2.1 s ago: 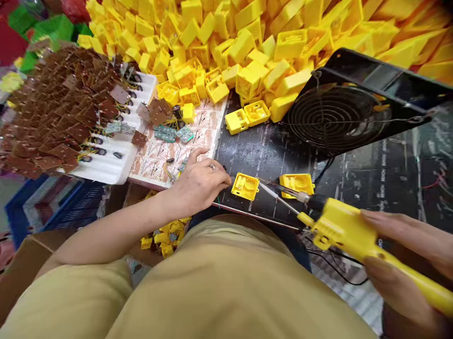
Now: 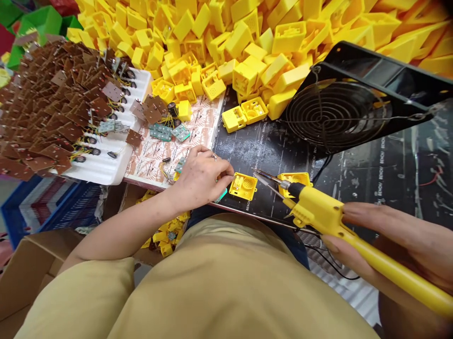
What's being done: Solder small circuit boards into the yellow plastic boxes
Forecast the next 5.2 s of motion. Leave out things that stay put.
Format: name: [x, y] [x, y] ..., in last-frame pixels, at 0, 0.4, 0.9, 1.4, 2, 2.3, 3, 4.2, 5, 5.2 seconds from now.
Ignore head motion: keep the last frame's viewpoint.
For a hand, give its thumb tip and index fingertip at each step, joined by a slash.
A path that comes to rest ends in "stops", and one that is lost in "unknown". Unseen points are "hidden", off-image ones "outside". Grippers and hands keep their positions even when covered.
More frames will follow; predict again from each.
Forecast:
yellow soldering gun: hidden [304, 222] [316, 223] [311, 184] [293, 173] [290, 174] [300, 171] [291, 165] [284, 160] [285, 166]
yellow plastic box: [243, 186] [243, 186] [243, 186] [243, 186] [225, 189] hidden hidden hidden hidden hidden
yellow plastic box: [295, 183] [295, 183] [295, 183] [286, 186] [268, 192] [264, 190] [269, 185] [264, 197] [264, 189] [262, 190]
yellow plastic box: [234, 119] [234, 119] [234, 119] [234, 119] [234, 119] [234, 119] [212, 177] [213, 180] [225, 178] [224, 180]
small wired circuit board assembly: [222, 195] [225, 194] hidden hidden [203, 199] hidden hidden hidden hidden hidden
left hand: [232, 174]/[229, 178] [233, 174]/[231, 178] [235, 175]/[231, 178] [235, 175]/[232, 176] [202, 206]/[205, 187] [150, 183]/[151, 176] [223, 197]/[229, 165] [234, 204]/[223, 160] [223, 190]/[233, 161] [191, 149]/[199, 140]

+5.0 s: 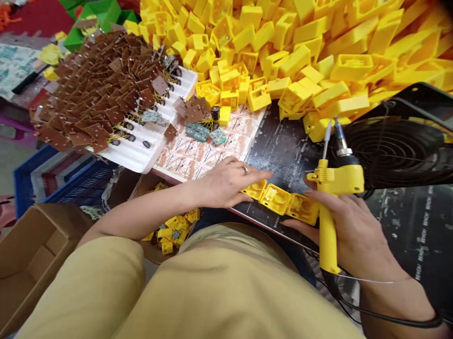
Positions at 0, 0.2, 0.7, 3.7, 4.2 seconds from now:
yellow soldering gun: [333, 184] [335, 190] [338, 179] [325, 233] [340, 233]
yellow plastic box: [303, 208] [302, 209] [300, 207] [320, 210] [320, 210]
small wired circuit board assembly: [217, 137] [220, 132] [230, 46] hidden hidden
left hand: [251, 200]/[268, 173] [226, 153]/[234, 145] [233, 42]/[234, 25] [248, 182]/[240, 183] [249, 181]/[244, 185]
right hand: [290, 216]/[305, 189] [286, 219]/[303, 194] [300, 203]/[308, 182] [321, 250]/[340, 254] [341, 251]/[361, 235]

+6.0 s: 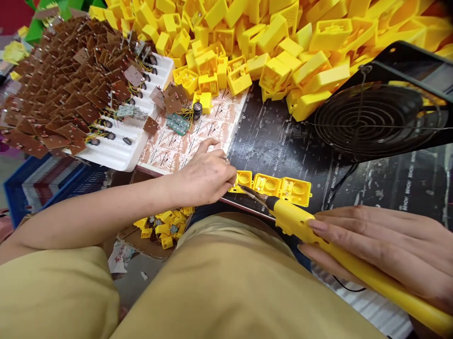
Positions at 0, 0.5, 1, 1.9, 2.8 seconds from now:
yellow soldering gun: [301, 224] [303, 222] [297, 197] [289, 163] [388, 159]
yellow plastic box: [296, 191] [296, 191] [296, 191] [276, 188] [286, 189]
yellow plastic box: [241, 181] [241, 181] [241, 181] [241, 181] [230, 169]
yellow plastic box: [267, 186] [267, 186] [267, 186] [256, 175] [258, 176]
small wired circuit board assembly: [178, 123] [178, 123] [178, 123] [166, 105] [280, 178]
left hand: [229, 180]/[224, 185] [227, 180]/[224, 187] [228, 175]/[226, 178] [175, 6]/[172, 27] [229, 185]/[242, 161]

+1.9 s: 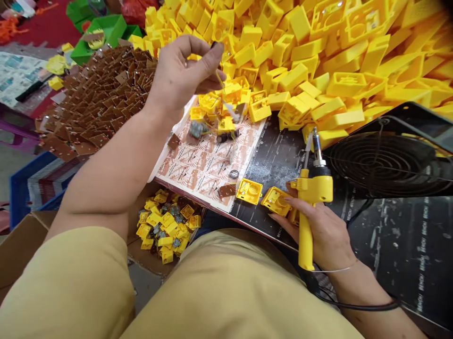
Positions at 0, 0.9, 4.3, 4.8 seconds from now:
yellow soldering gun: [310, 193] [422, 211] [349, 250] [371, 254]
small wired circuit board assembly: [199, 128] [319, 215] hidden hidden
left hand: [225, 55]/[215, 67] [257, 211]/[269, 189] [269, 188]/[261, 187] [271, 185]/[261, 187]
right hand: [277, 212]/[283, 197] [306, 226]/[371, 229] [342, 269]/[363, 272] [354, 274]/[370, 273]

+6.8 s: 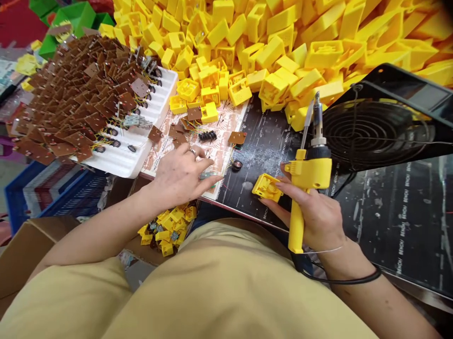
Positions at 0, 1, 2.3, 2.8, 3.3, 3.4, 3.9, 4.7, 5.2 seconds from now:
yellow soldering gun: [304, 177] [288, 175] [261, 150] [292, 190] [328, 236] [322, 233] [332, 232] [335, 242] [339, 238]
yellow plastic box: [268, 187] [259, 192] stops
small wired circuit board assembly: [209, 172] [215, 193] [229, 157] [240, 158] [241, 158] [242, 158] [241, 157] [242, 158] [234, 197]
left hand: [217, 178]/[208, 168] [232, 182]/[223, 183] [216, 157]/[216, 158] [245, 183]/[244, 187] [248, 181]/[245, 184] [249, 181]/[246, 184] [249, 181]/[247, 184] [245, 192]/[243, 195] [248, 188]/[246, 190]
right hand: [267, 198]/[277, 184] [250, 205]/[258, 187] [238, 172]/[240, 158] unknown

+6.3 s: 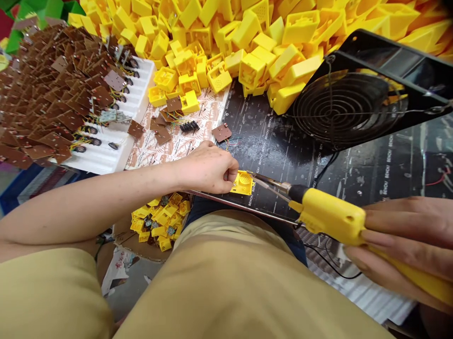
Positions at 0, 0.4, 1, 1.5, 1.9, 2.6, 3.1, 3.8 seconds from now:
yellow soldering gun: hidden hidden [426, 177] [319, 141] [278, 139] [299, 167] [317, 191] hidden
yellow plastic box: hidden hidden [254, 93] [266, 157] [255, 158] stops
small wired circuit board assembly: [223, 146] [221, 144] [212, 179] stops
left hand: [226, 182]/[226, 185] [224, 183]/[225, 187] [251, 107]/[272, 87] [231, 146]/[230, 135] [231, 138]/[231, 143] [241, 146]/[239, 151] [244, 145]/[243, 151] [245, 144]/[241, 153]

